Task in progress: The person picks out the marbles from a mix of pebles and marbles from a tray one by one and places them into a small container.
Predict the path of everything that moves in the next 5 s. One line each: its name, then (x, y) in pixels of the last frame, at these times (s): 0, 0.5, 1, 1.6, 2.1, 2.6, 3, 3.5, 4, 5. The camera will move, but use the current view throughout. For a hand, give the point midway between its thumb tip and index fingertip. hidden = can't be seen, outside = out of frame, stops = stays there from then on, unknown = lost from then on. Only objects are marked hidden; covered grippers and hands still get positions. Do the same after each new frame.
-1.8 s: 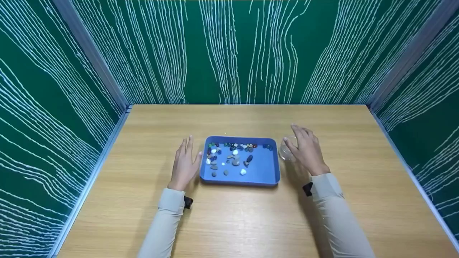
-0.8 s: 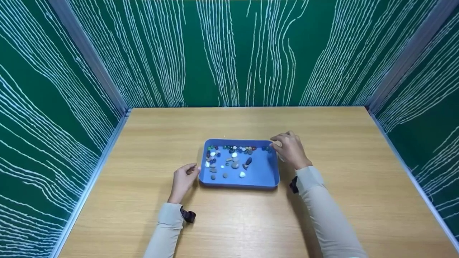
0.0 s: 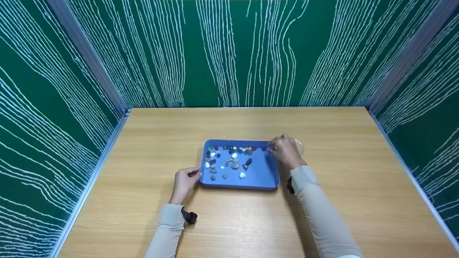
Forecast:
dark glass marble: hidden hidden hidden hidden hidden hidden hidden (271, 149) (274, 147) (288, 143)
right hand: (277, 146) (276, 148) (278, 149) (277, 149) (276, 150) (278, 150) (278, 150) (277, 148) (280, 145) (297, 140)

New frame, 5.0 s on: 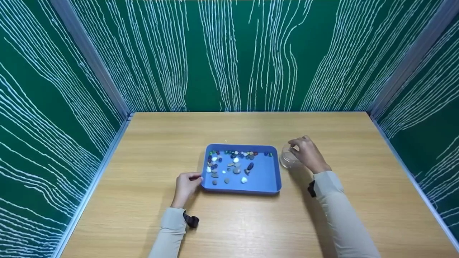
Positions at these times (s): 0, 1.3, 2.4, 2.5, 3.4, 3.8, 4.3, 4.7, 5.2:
right hand: (299, 145) (300, 146) (288, 144) (287, 144) (278, 148) (276, 150) stops

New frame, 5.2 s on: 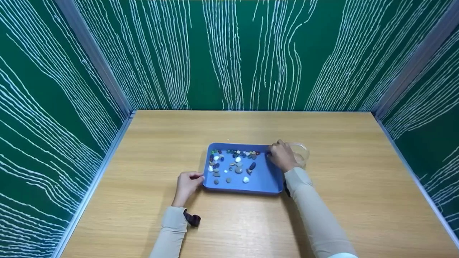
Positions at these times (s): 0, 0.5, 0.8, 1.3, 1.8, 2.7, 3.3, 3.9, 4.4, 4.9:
right hand: (277, 151) (278, 152) (278, 153) (277, 154) (277, 155) (278, 154) (279, 152) (282, 151) (286, 149) (291, 147)

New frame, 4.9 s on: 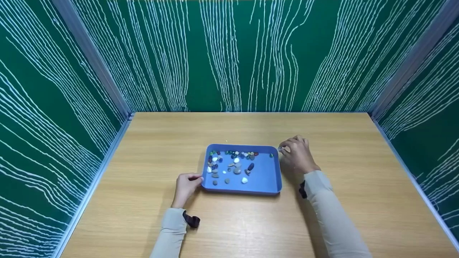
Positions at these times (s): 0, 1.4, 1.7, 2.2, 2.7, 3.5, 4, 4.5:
dark blue marble: (279, 149) (293, 149) (294, 149) (291, 155) hidden hidden hidden hidden
right hand: (289, 148) (302, 148) (303, 147) (304, 146) (303, 147) (298, 146) (291, 145) (285, 146)

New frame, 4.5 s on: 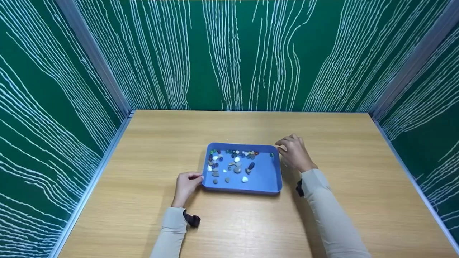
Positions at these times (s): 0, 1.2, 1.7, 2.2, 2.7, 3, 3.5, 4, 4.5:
right hand: (286, 145) (278, 150) stops

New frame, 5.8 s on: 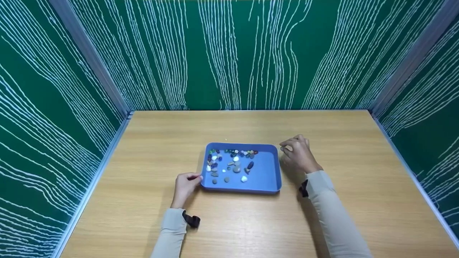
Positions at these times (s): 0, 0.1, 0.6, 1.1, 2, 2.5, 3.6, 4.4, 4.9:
green glass marble: (281, 148) (283, 147) (288, 146) (293, 147) (295, 147) hidden hidden hidden hidden
right hand: (290, 146) (291, 146) (297, 146) (301, 146) (303, 146) (304, 146) (302, 145) (293, 142) (286, 140)

